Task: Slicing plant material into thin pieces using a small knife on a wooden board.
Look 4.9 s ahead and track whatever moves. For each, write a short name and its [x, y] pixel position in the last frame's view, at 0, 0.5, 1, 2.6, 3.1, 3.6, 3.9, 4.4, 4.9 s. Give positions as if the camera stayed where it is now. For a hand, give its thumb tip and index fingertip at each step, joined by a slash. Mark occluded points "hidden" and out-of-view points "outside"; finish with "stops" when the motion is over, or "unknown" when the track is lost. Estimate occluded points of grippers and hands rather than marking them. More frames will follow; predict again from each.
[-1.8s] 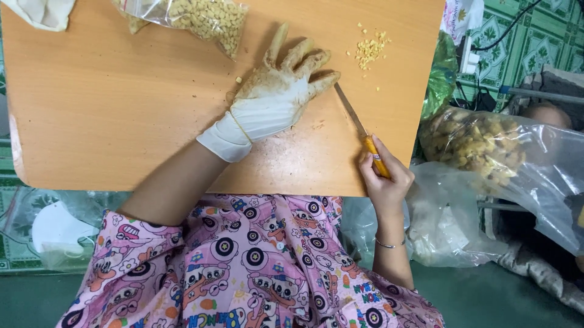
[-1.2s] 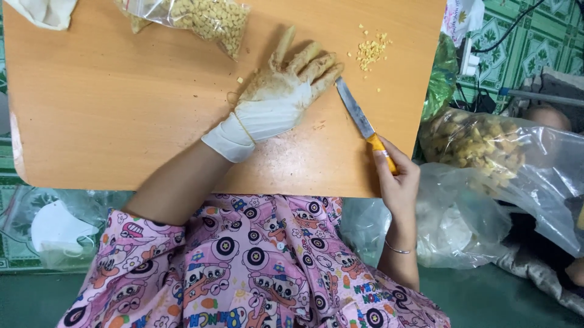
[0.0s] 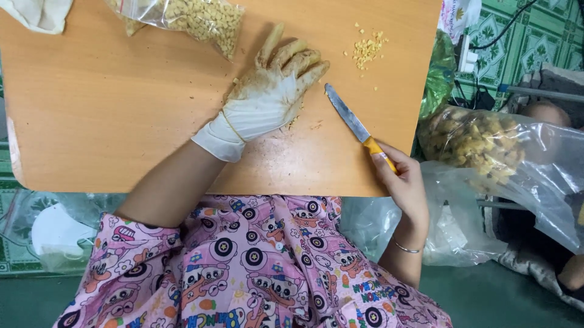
small knife with yellow-orange handle: [361, 133] [364, 123] [373, 120] [378, 112] [359, 123] [374, 106] [371, 106] [369, 123] [367, 117]
left hand: [301, 88]/[322, 60] [300, 88]/[321, 61] [294, 85]/[313, 60] [302, 87]/[316, 66] [299, 89]/[316, 67] [298, 91]/[312, 73] [303, 89]/[312, 61] [304, 90]/[316, 64] [304, 89]/[325, 56]
right hand: [377, 159]/[372, 146] [385, 156]/[384, 129] [384, 145]/[390, 126] [384, 141]/[389, 127] [376, 142]/[379, 135] [382, 140]/[390, 123] [378, 140]/[386, 123] [375, 144]/[383, 130] [373, 137]/[380, 124]

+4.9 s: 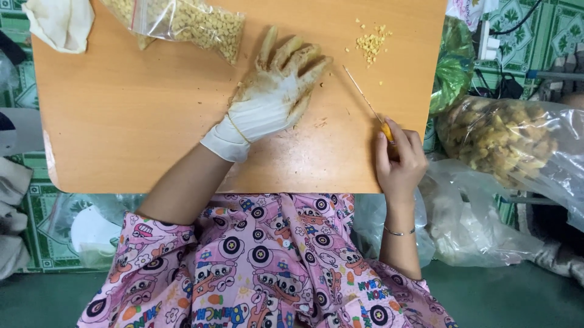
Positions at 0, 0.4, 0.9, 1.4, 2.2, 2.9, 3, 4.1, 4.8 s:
left hand: [307, 89]/[327, 54] [312, 92]/[336, 61] [312, 92]/[330, 61] [313, 89]/[337, 61] [313, 88]/[333, 63] [306, 77]/[323, 42] [305, 85]/[321, 51] [320, 96]/[330, 78] [316, 97]/[312, 85]

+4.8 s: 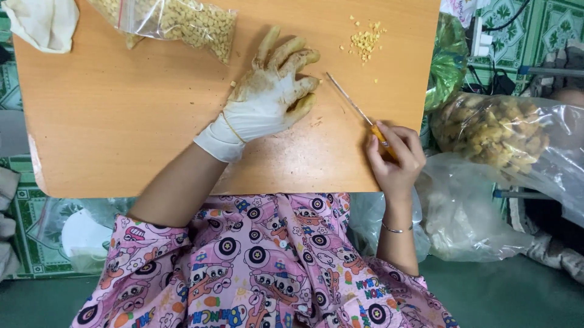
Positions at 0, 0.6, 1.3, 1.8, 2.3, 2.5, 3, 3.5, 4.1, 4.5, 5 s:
small knife with yellow-orange handle: [364, 118] [359, 121] [358, 123] [360, 122] [360, 118] [372, 100] [376, 85] [374, 85] [374, 84] [370, 86] [378, 89]
left hand: [313, 95]/[309, 83] [305, 89]/[325, 68] [308, 87]/[321, 73] [305, 89]/[326, 68] [305, 88]/[321, 66] [306, 88]/[326, 60] [309, 89]/[319, 67] [306, 88]/[314, 69] [306, 97]/[317, 70] [305, 94]/[314, 64] [309, 82]/[319, 51]
right hand: [374, 137]/[381, 123] [369, 138]/[374, 125] [366, 137]/[373, 123] [369, 139]/[376, 126] [372, 135]/[378, 124] [386, 115]/[391, 104] [390, 94]/[392, 83] [388, 93]/[389, 83] [387, 92]/[388, 82] [385, 94]/[384, 83] [393, 89]/[397, 91]

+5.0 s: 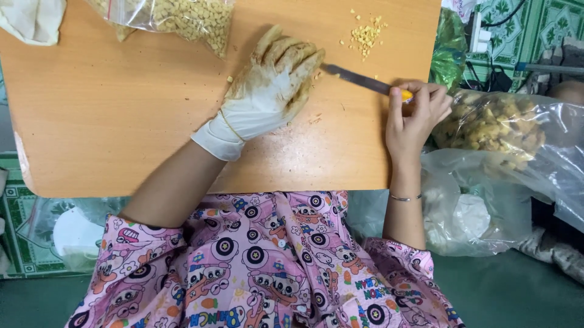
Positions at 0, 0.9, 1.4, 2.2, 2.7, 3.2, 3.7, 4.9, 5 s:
small knife with yellow-orange handle: [379, 87] [383, 83] [374, 86] [378, 79] [372, 83] [368, 92] [378, 80] [354, 110] [353, 112]
left hand: [309, 79]/[320, 47] [296, 74]/[316, 44] [300, 76]/[319, 47] [313, 82]/[330, 41] [314, 79]/[337, 42] [316, 84]/[331, 44] [305, 71]/[293, 78] [305, 71]/[291, 70] [305, 70]/[289, 71]
right hand: [394, 87]/[398, 89] [386, 92]/[402, 90] [376, 100]/[390, 98] [383, 98]/[391, 86] [378, 99]/[386, 87] [373, 100]/[380, 89] [384, 98]/[392, 86] [367, 126]/[372, 115] [365, 129]/[370, 116]

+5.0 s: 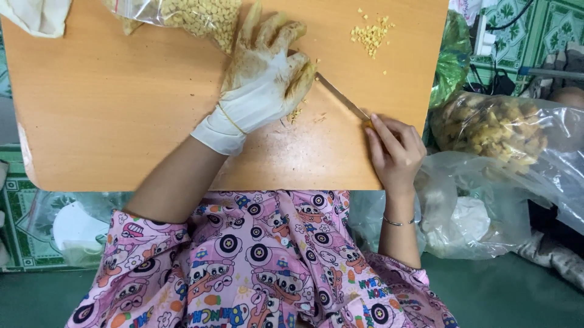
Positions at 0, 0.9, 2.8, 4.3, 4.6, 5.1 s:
small knife with yellow-orange handle: [358, 111] [359, 113] [390, 121] [389, 82] [427, 76] [396, 82]
left hand: [311, 67]/[294, 68] [309, 86]/[330, 67] [331, 84]/[353, 65] [325, 80]/[350, 64] [330, 77]/[354, 63] [329, 75]/[357, 58]
right hand: [370, 128]/[375, 115] [369, 127]/[372, 116] outside [398, 106]/[400, 93] [424, 101]/[430, 84] [403, 88]/[412, 84]

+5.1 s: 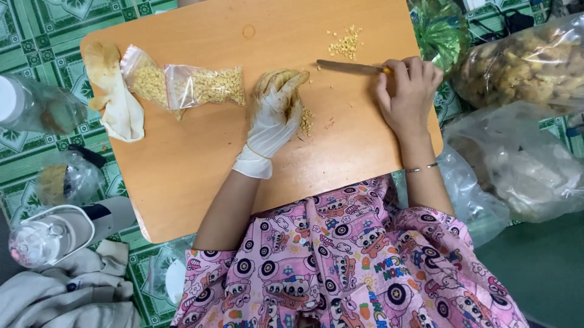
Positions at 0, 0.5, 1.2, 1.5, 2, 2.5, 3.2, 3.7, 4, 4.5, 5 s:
small knife with yellow-orange handle: [374, 69] [370, 72] [370, 70] [375, 73] [375, 81] [384, 84] [339, 112] [364, 110] [355, 120] [365, 132] [374, 99]
right hand: [381, 73]/[387, 65] [375, 71]/[381, 67] [375, 70]/[379, 66] [378, 72]/[383, 68] [379, 83]/[385, 77] [387, 91]/[393, 86] [343, 130]/[344, 110] [368, 129]/[369, 116] [364, 135]/[361, 120] [384, 138]/[380, 132] [382, 119]/[383, 109]

